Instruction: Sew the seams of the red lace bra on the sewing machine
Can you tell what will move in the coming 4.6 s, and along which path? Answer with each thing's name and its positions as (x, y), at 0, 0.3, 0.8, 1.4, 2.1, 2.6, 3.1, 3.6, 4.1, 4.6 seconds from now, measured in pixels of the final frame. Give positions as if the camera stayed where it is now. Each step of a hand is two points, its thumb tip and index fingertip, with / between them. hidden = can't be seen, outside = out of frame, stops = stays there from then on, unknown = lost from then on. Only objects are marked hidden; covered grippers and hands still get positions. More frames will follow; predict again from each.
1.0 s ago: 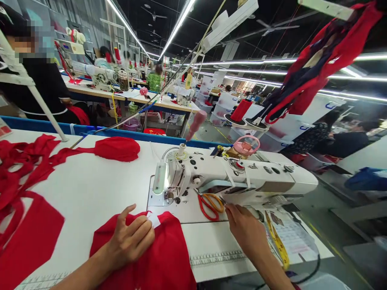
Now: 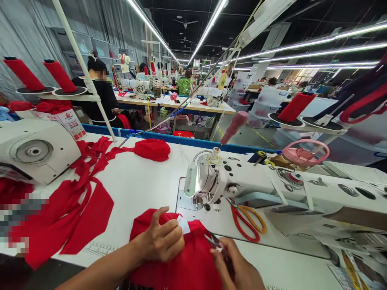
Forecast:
left hand: (179, 231)/(178, 240) (180, 231)/(179, 240) (179, 230)/(179, 239) (178, 231)/(180, 237) (182, 230)/(185, 234) (181, 231)/(185, 235) stops

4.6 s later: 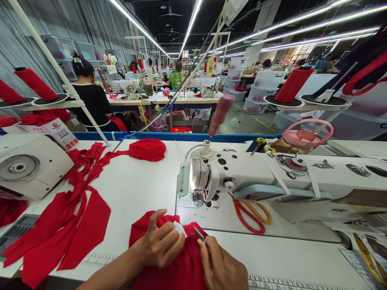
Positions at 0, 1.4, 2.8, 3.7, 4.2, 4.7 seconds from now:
red lace bra: (171, 258) (175, 260) (172, 260) (175, 262) (169, 260) (210, 284)
pink thread snips: (202, 238) (217, 225) stops
thin metal needle: hidden hidden (190, 242) (210, 218) hidden hidden
left hand: (179, 234)/(182, 239) (174, 233)/(176, 243) (176, 236)/(179, 242) (175, 234)/(177, 244) (180, 224)/(180, 204) (144, 240)/(148, 245)
right hand: (205, 242)/(205, 242) (227, 249)/(215, 230) (200, 260)/(193, 246) (210, 224)/(207, 228) (180, 289)/(181, 285) (286, 259)/(280, 255)

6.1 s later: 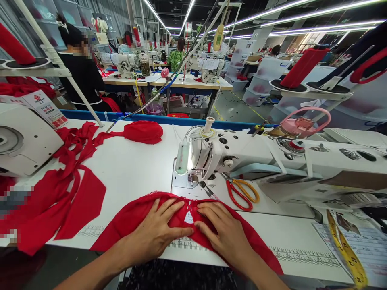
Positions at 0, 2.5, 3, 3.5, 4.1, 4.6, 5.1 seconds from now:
red lace bra: (189, 222) (233, 213) (233, 213) (192, 222) (189, 222) stops
right hand: (200, 220)/(196, 212) (211, 217)/(209, 204) unknown

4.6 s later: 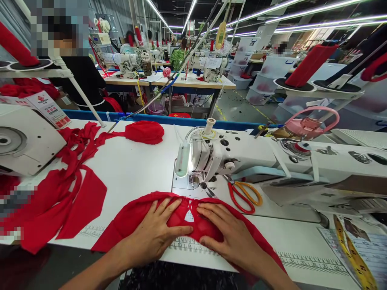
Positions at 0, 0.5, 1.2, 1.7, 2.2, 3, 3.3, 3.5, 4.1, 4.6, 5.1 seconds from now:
red lace bra: (189, 222) (189, 223) (186, 222) (186, 220) (181, 218) (175, 223) (176, 225) (176, 225) (170, 222) (180, 224) (180, 225)
thin metal needle: hidden hidden hidden hidden hidden hidden hidden hidden (183, 236) (193, 207) (197, 205)
left hand: (170, 230)/(192, 228) (170, 230)/(177, 203) (170, 236)/(175, 203) (158, 201)/(160, 202) (117, 204)/(134, 188) (160, 233)/(168, 235) (158, 236)/(168, 238) (163, 231)/(170, 235) (160, 237)/(168, 239) (175, 209)/(174, 221) (179, 219)/(176, 218)
right hand: (201, 238)/(196, 211) (203, 245)/(196, 212) (206, 257)/(198, 218) (232, 210)/(223, 203) (189, 271)/(183, 262) (203, 225)/(191, 223) (199, 223)/(191, 224) (197, 217)/(194, 219) (185, 244)/(192, 260) (194, 212)/(195, 222) (198, 213)/(193, 222)

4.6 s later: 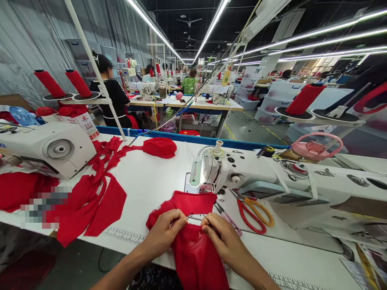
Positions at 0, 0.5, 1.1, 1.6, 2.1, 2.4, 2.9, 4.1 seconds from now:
pink thread snips: (227, 217) (227, 217) (227, 217) (227, 217) (227, 217) (227, 217) (227, 217) (209, 230)
thin metal needle: (204, 217) (208, 216) (195, 230) (196, 231) (197, 231) (198, 230) (199, 223) hidden
left hand: (188, 217)/(187, 229) (191, 227)/(188, 227) (193, 228)/(188, 229) (193, 228)/(188, 229) (192, 228)/(188, 229) (193, 229)/(189, 230) (194, 224)/(195, 220) (191, 211)/(194, 216)
right hand: (205, 222)/(205, 233) (209, 222)/(204, 232) (198, 237)/(201, 260) (198, 238)/(203, 259) (198, 238)/(204, 257) (198, 236)/(203, 255) (200, 229)/(203, 247) (209, 234)/(211, 241)

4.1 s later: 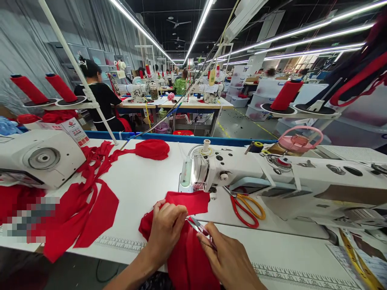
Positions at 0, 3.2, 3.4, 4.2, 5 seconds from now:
red lace bra: (183, 243) (145, 199) (150, 214) (155, 231) (159, 231)
pink thread snips: (201, 230) (235, 217) stops
right hand: (202, 233)/(205, 240) (176, 209)/(169, 208) (198, 214)/(183, 212) (197, 206)/(199, 216) (192, 215)/(191, 215)

